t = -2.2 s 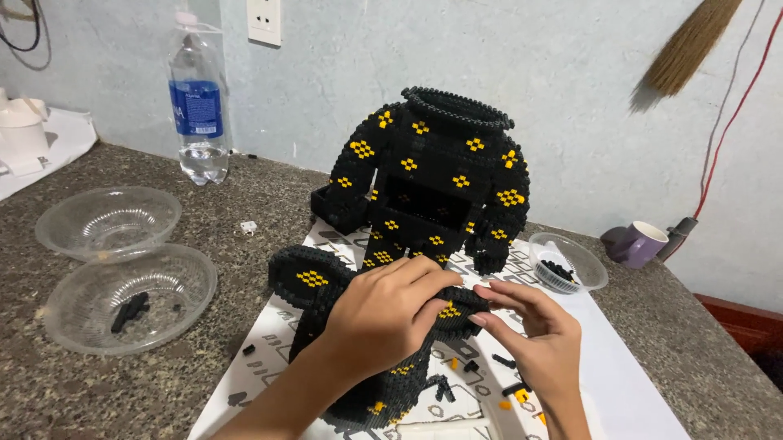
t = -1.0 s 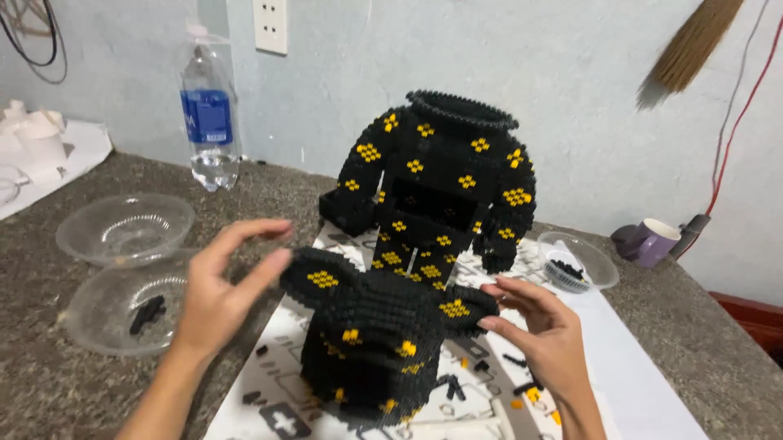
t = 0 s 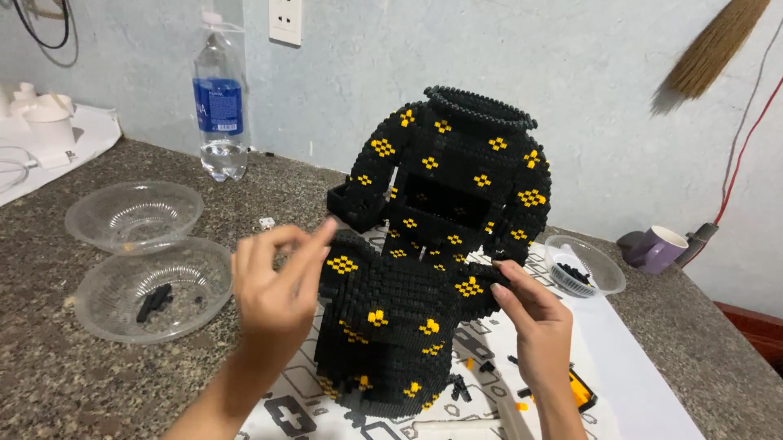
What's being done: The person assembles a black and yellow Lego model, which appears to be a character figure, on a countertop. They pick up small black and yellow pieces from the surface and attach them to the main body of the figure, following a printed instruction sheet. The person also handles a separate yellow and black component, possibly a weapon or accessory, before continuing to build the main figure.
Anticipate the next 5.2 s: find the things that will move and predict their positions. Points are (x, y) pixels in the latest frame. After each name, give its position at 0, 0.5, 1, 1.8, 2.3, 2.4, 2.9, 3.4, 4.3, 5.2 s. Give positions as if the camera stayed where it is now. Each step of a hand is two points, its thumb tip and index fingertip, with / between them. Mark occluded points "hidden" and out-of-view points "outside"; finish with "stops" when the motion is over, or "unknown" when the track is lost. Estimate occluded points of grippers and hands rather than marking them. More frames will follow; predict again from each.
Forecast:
black and yellow brick bear head: (390, 326) (389, 332) (389, 339) (377, 359) (374, 361) (380, 354) (385, 341) (381, 340) (391, 340) (391, 340)
curved yellow and black brick component: (580, 390) (580, 390) hidden hidden hidden hidden hidden hidden hidden (584, 374)
left hand: (317, 245)/(327, 228) (299, 265)/(352, 261) (335, 274)/(348, 253) (329, 270)/(341, 255) (331, 276)/(340, 256) (333, 272)/(343, 252) (350, 277)/(348, 256) (347, 272)/(341, 248) (325, 267)/(318, 242) (301, 255)/(304, 242)
right hand: (496, 292)/(503, 267) (496, 299)/(503, 274) (501, 322)/(508, 296) (483, 416)/(482, 374) (497, 409)/(481, 406) (483, 415)/(487, 358) (499, 317)/(504, 290) (496, 315)/(502, 289) (531, 343)/(519, 331) (591, 350)/(580, 328)

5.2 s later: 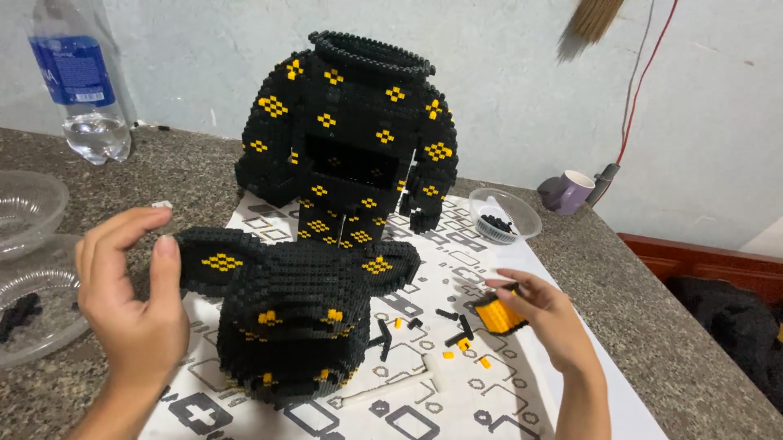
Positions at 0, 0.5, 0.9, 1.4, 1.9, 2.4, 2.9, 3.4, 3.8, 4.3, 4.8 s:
curved yellow and black brick component: (499, 314) (487, 339) (477, 366) (472, 347) (460, 349) (446, 334) (447, 335) (444, 350) (437, 348) (434, 359) (444, 385)
left hand: (161, 236)/(163, 221) (333, 410)/(360, 376) (458, 385)/(459, 350) (441, 372)/(453, 370) (450, 382)/(452, 367) (434, 368)/(436, 357) (430, 366)/(435, 359) (431, 368)/(438, 352) (428, 371)/(431, 354) (423, 351)/(413, 346) (430, 354)/(431, 333)
right hand: (502, 292)/(492, 273) (510, 338)/(501, 314) (507, 369)/(478, 317) (487, 400)/(451, 292) (463, 393)/(433, 320) (436, 371)/(433, 335) (441, 372)/(448, 341) (463, 351)/(444, 353) (445, 352)/(440, 350) (446, 379)/(441, 357) (467, 355)/(440, 365)

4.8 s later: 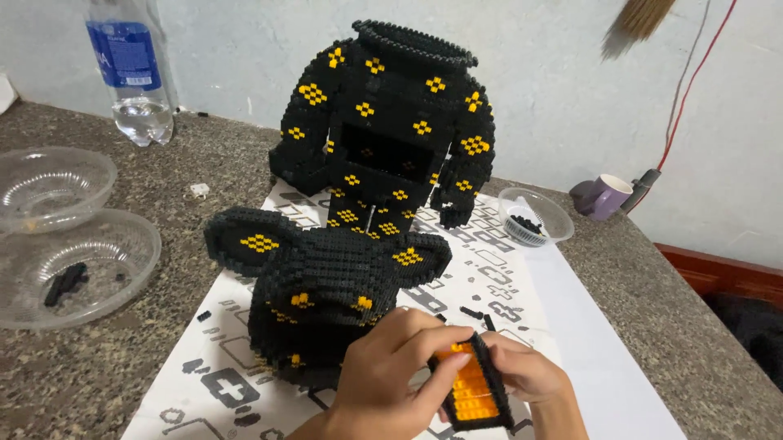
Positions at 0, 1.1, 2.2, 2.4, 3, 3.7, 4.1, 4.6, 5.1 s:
curved yellow and black brick component: (471, 383) (473, 343) (470, 340) (469, 341) (462, 336) stops
left hand: (461, 349)/(464, 328) (435, 344)/(427, 352) (455, 349)/(441, 333) (452, 346)/(438, 336) (440, 343)/(428, 324) (448, 349)/(434, 328) (432, 351)/(426, 325) (446, 348)/(431, 324) (432, 355)/(427, 324)
right hand: (494, 355)/(465, 363) (465, 342)/(453, 314) (465, 328)/(447, 312) (463, 327)/(446, 313) (451, 335)/(450, 311) (457, 378)/(434, 312) (449, 364)/(435, 309) (454, 362)/(442, 309) (451, 368)/(442, 306)

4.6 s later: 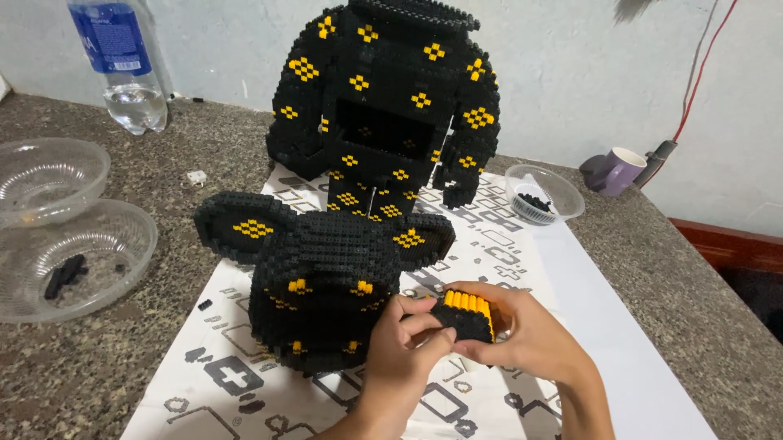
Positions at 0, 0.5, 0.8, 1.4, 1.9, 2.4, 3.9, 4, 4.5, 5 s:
curved yellow and black brick component: (465, 317) (461, 318) (463, 319) (472, 315) (462, 315) (460, 312) (483, 278) stops
long thin black piece: hidden hidden hidden hidden hidden hidden (442, 303) (442, 302) (460, 305) (482, 309)
left hand: (449, 331)/(435, 307) (435, 339)/(430, 307) (444, 333)/(441, 300) (465, 337)/(445, 292) (459, 343)/(441, 289) (455, 336)/(443, 287) (457, 317)/(438, 273) (452, 314)/(437, 275) (435, 304)/(447, 291) (441, 322)/(452, 316)
right hand: (458, 345)/(446, 292) (455, 351)/(445, 288) (452, 350)/(444, 297) (506, 350)/(450, 284) (468, 367)/(446, 290) (472, 345)/(444, 286) (461, 340)/(447, 297) (460, 336)/(446, 298) (466, 316)/(456, 306) (466, 316)/(461, 302)

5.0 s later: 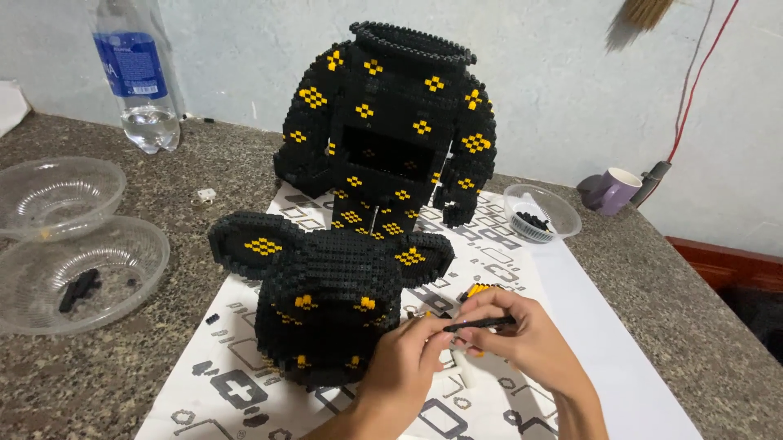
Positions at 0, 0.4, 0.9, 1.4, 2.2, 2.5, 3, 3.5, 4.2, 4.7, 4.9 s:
long thin black piece: (481, 324) (494, 327) (497, 327) (488, 328) (492, 319) hidden hidden hidden hidden hidden hidden
small black brick piece: hidden (456, 335) (455, 334) (454, 332) (466, 342) (449, 329) (456, 318) (461, 310) (480, 211) (433, 188) (426, 181)
left hand: (442, 336)/(453, 330) (435, 361)/(453, 336) (446, 354)/(461, 337) (456, 343)/(460, 316) (465, 350)/(473, 334) (455, 336)/(455, 324) (453, 335)/(452, 310) (446, 330)/(465, 322) (462, 219)/(459, 200) (412, 187)/(418, 173) (409, 173)/(421, 158)
right hand: (465, 330)/(460, 317) (471, 337)/(465, 333) (475, 336)/(466, 335) (470, 335)/(453, 327) (475, 323)/(462, 318) (467, 328)/(458, 316) (470, 322)/(460, 309) (471, 310)/(459, 299) (499, 222)/(502, 205) (448, 196)/(452, 183) (444, 193)/(447, 182)

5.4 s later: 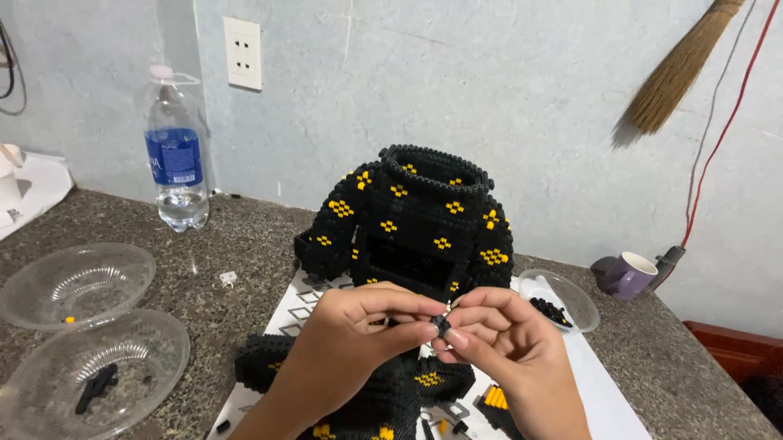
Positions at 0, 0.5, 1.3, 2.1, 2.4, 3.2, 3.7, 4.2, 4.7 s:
right hand: (454, 335)/(457, 305) (456, 327)/(454, 297) (453, 331)/(455, 303) (451, 330)/(454, 304) (452, 331)/(453, 306) (456, 336)/(457, 308) (454, 334)/(454, 308) (457, 337)/(454, 304) (445, 331)/(438, 311)

